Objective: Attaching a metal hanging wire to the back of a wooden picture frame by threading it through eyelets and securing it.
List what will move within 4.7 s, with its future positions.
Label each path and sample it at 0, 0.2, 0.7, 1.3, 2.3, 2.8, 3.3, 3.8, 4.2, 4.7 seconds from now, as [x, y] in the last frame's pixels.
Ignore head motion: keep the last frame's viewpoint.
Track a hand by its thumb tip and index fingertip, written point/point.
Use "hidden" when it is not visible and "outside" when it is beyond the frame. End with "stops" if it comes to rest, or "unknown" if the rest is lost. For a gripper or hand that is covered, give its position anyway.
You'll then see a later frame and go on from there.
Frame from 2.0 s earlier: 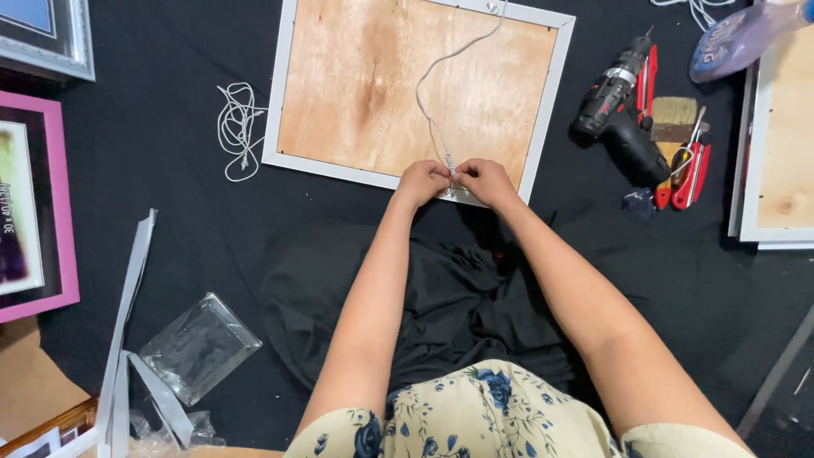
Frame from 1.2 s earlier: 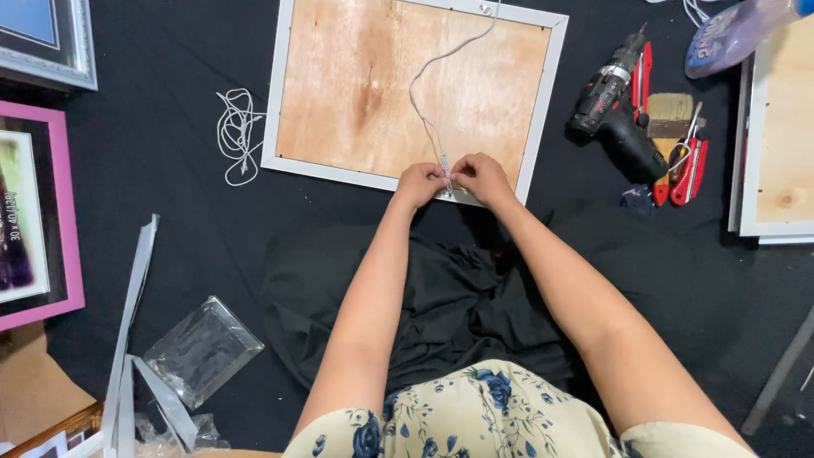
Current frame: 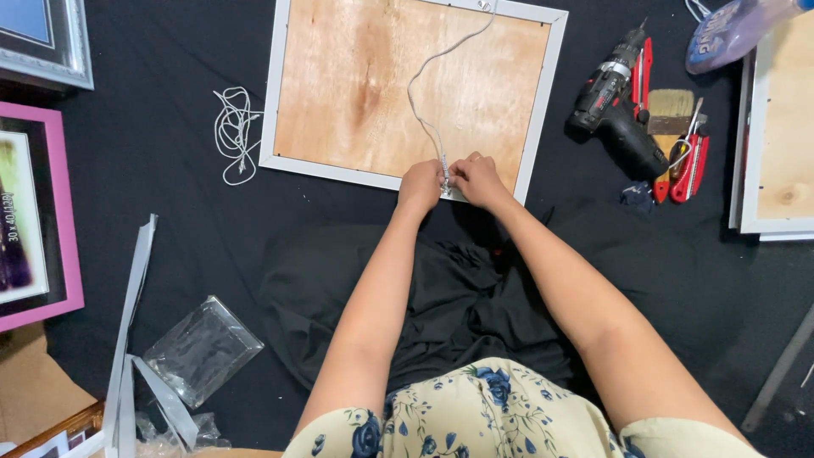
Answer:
white hanging wire: [410, 92] [410, 89] [407, 89] [407, 88] [435, 92] [428, 88] [423, 95] [424, 96] stops
left hand: [442, 180]/[440, 182] [445, 176]/[443, 178] [448, 182]/[443, 179] [438, 173]/[435, 178] [431, 182]/[433, 170] [428, 179]/[428, 170] [435, 174]/[437, 167] [429, 199]/[432, 156] [430, 176]/[430, 171] [434, 176]/[434, 173]

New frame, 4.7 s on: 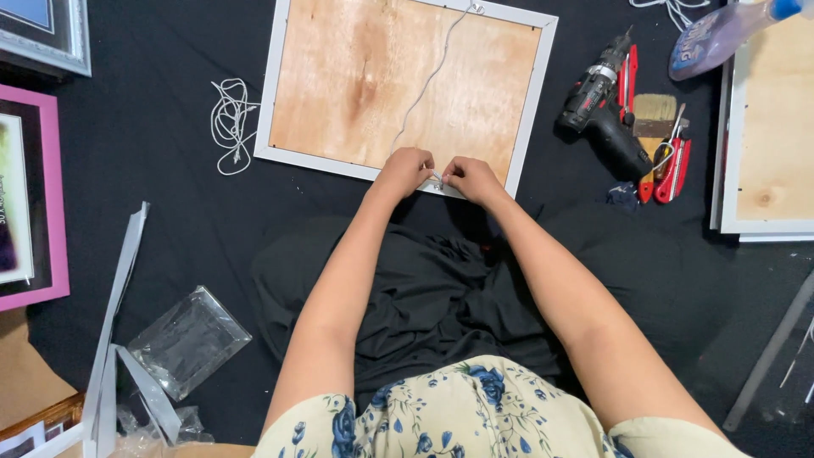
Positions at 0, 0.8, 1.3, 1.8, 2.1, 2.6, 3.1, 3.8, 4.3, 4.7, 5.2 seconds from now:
white hanging wire: [418, 99] [417, 100] [415, 101] [414, 101] [413, 102] [409, 102] [408, 103] [401, 102] stops
left hand: [429, 172]/[428, 170] [426, 171]/[427, 166] [434, 176]/[432, 174] [428, 180]/[426, 171] [433, 165]/[435, 166] [432, 177]/[432, 173] [430, 182]/[430, 174] [422, 180]/[430, 170] [428, 195]/[431, 170] [432, 187]/[434, 179] [433, 184]/[433, 179]

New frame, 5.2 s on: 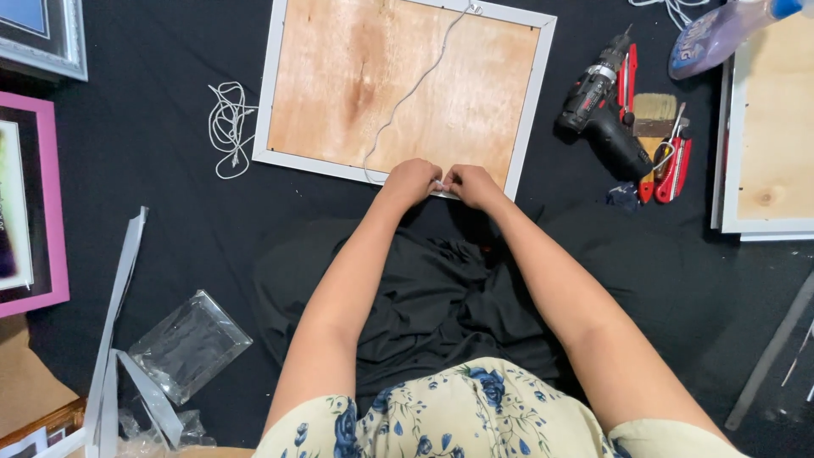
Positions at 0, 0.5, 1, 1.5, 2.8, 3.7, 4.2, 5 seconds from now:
white hanging wire: [399, 103] [399, 105] [398, 103] [395, 103] [385, 99] [387, 98] [393, 88] [489, 89]
left hand: [434, 185]/[434, 180] [440, 185]/[437, 181] [439, 185]/[437, 180] [415, 185]/[415, 172] [437, 195]/[440, 172] [441, 186]/[436, 180] [386, 124]/[386, 129] [426, 170]/[401, 161]
right hand: [448, 190]/[450, 186] [449, 189]/[450, 186] [449, 188]/[451, 185] [446, 180]/[439, 168] [444, 195]/[453, 187] [448, 184]/[448, 186] [468, 156]/[470, 156] [517, 102]/[527, 99]

